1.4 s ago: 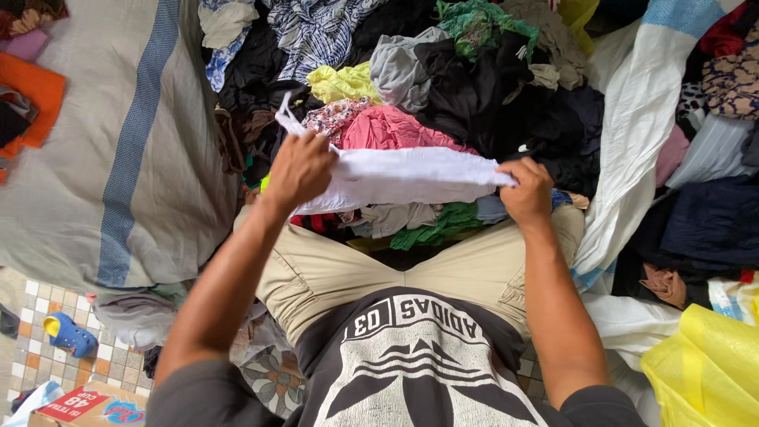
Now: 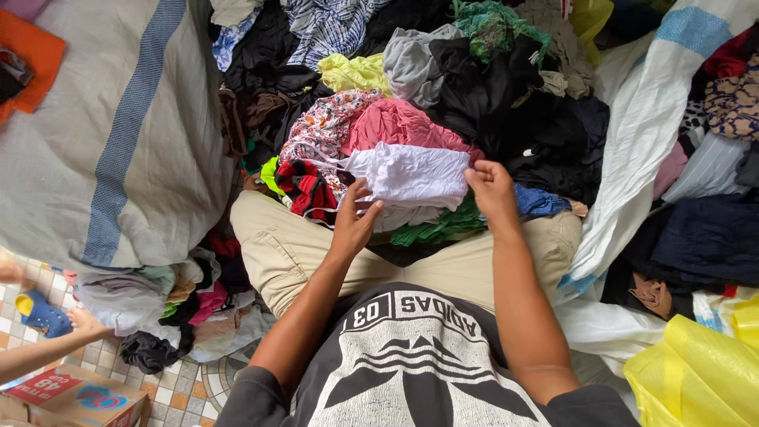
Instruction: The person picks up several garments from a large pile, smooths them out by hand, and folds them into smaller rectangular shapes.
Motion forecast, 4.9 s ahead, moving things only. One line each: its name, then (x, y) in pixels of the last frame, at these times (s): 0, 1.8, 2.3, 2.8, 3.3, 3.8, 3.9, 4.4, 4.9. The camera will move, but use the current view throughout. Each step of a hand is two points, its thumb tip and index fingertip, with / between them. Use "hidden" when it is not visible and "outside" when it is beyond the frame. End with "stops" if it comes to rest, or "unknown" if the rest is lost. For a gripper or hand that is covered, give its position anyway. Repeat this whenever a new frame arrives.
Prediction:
white strappy top: (415, 174) outside outside outside outside hidden hidden hidden hidden
pink t-shirt: (401, 126) (401, 126) (401, 126) (401, 126) (401, 126) (401, 126) (414, 140) (401, 130) (475, 160)
left hand: (385, 204)/(366, 178) (113, 31)/outside outside outside (246, 101)/(254, 94) (305, 185)/(270, 172) (294, 187)/(286, 184) (303, 161)/(268, 138) (394, 144)/(409, 116)
right hand: (461, 167)/(474, 160) (335, 168)/(351, 129) unknown

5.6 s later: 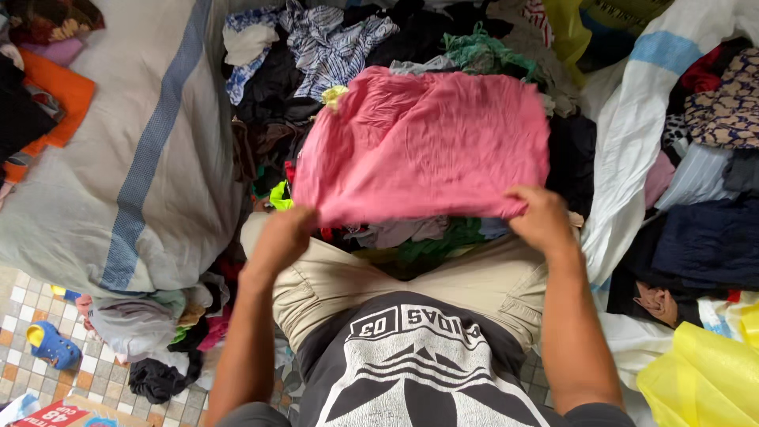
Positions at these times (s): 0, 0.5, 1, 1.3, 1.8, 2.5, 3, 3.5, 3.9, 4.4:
pink t-shirt: (425, 145) (423, 177) (435, 170) (457, 165) (474, 172) (473, 128) (509, 77) (394, 132) (374, 151) (378, 148)
left hand: (307, 234)/(318, 220) (342, 268)/(331, 254) (366, 225)/(356, 225) (393, 224)/(391, 222) (394, 143)/(404, 141) (386, 84)/(298, 59) (290, 34)/(292, 81) (246, 94)/(241, 93) (358, 235)/(349, 234) (415, 260)/(410, 248)
right hand: (511, 216)/(503, 196) (538, 272)/(533, 259) (428, 227)/(425, 218) (401, 200)/(399, 201) (538, 171)/(534, 170) (632, 71)/(628, 73) outside outside (461, 193)/(468, 181) (485, 221)/(485, 208)

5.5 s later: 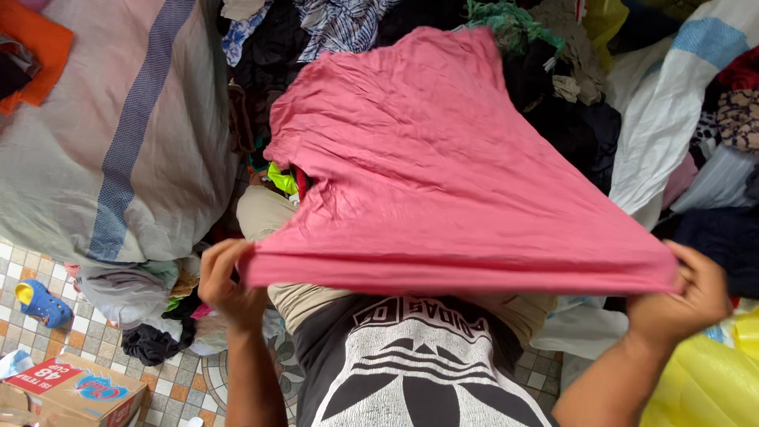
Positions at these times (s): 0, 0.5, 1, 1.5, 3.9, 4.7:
pink t-shirt: (427, 172) (439, 60) (473, 88) (433, 146) (434, 157) (403, 153)
left hand: (259, 254)/(253, 247) (156, 23)/(159, 5) (159, 179)/(160, 170) (331, 286)/(322, 295) (168, 304)/(149, 244) (301, 188)/(298, 195)

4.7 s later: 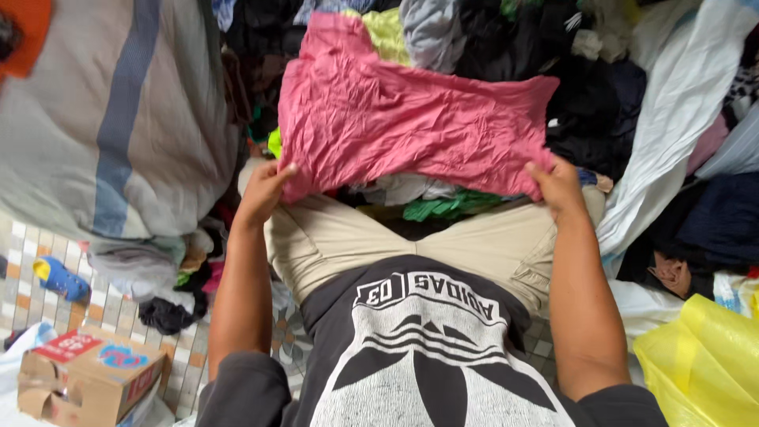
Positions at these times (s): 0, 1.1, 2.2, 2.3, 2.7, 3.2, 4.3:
pink t-shirt: (409, 125) (415, 159) (422, 157) (420, 160) (437, 168) (425, 185) (444, 168)
left hand: (302, 164)/(300, 171) (326, 162)/(325, 129) (378, 114)/(393, 91) (412, 114)/(435, 89) (364, 103)/(363, 99) (323, 215)/(302, 216) (338, 160)/(324, 141)
right hand: (523, 157)/(529, 159) (489, 162)/(493, 157) (499, 139)/(500, 114) (508, 139)/(506, 130) (571, 146)/(566, 138) (563, 199)/(586, 207) (581, 200)/(588, 193)

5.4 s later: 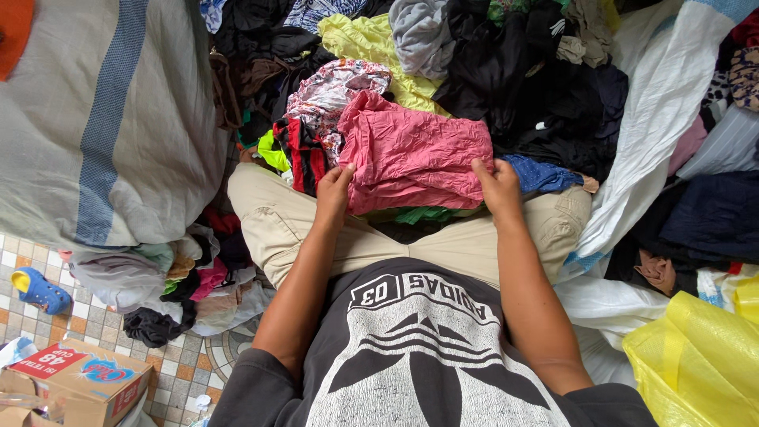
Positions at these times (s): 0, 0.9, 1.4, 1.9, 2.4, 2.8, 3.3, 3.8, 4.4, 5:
pink t-shirt: (415, 157) (435, 150) (406, 160) (403, 225) (410, 184) (405, 146) (607, 177) (724, 189) outside outside
left hand: (354, 160)/(355, 163) (411, 175)/(411, 151) (400, 150)/(402, 147) (408, 251)/(411, 173) (408, 192)/(386, 153) (433, 210)/(438, 181) (423, 207)/(422, 155) (404, 219)/(404, 166) (406, 218)/(408, 169) (407, 209)/(403, 155)
right hand: (466, 158)/(483, 158) (467, 178)/(478, 163) (417, 170)/(431, 162) (419, 235)/(419, 222) (449, 195)/(464, 177) (473, 200)/(474, 182) (670, 215)/(684, 210) (754, 173)/outside outside (477, 81)/(498, 85)

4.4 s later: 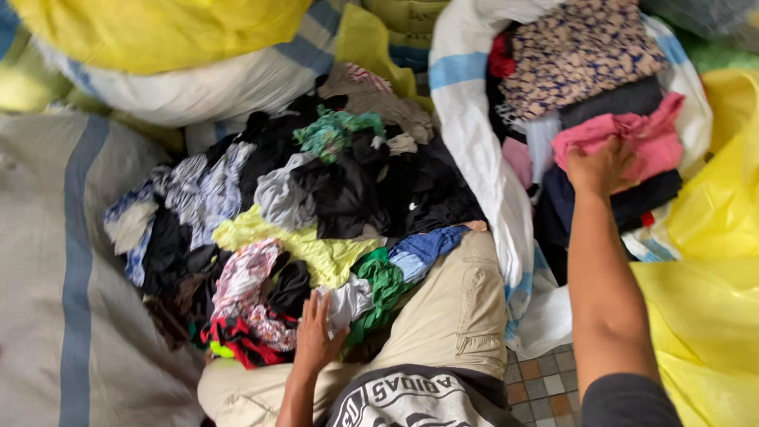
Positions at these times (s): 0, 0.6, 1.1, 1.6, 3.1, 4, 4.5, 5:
black t-shirt with wings print: (344, 192) (342, 192) (344, 283) (334, 291) (351, 158) (299, 232) (302, 234) (337, 250)
left hand: (351, 329)/(331, 289) (347, 322)/(321, 280) (327, 281)/(334, 275) (325, 305)/(308, 297) (216, 160)/(209, 132) (267, 331)/(263, 335) (240, 335)/(247, 334) (313, 335)/(310, 339)
right hand: (570, 146)/(613, 135) (338, 204)/(360, 193) (342, 369)/(357, 356) (354, 270)/(330, 251) (453, 72)/(473, 68) (373, 228)/(377, 213) (419, 194)/(425, 194) (459, 257)/(465, 256)

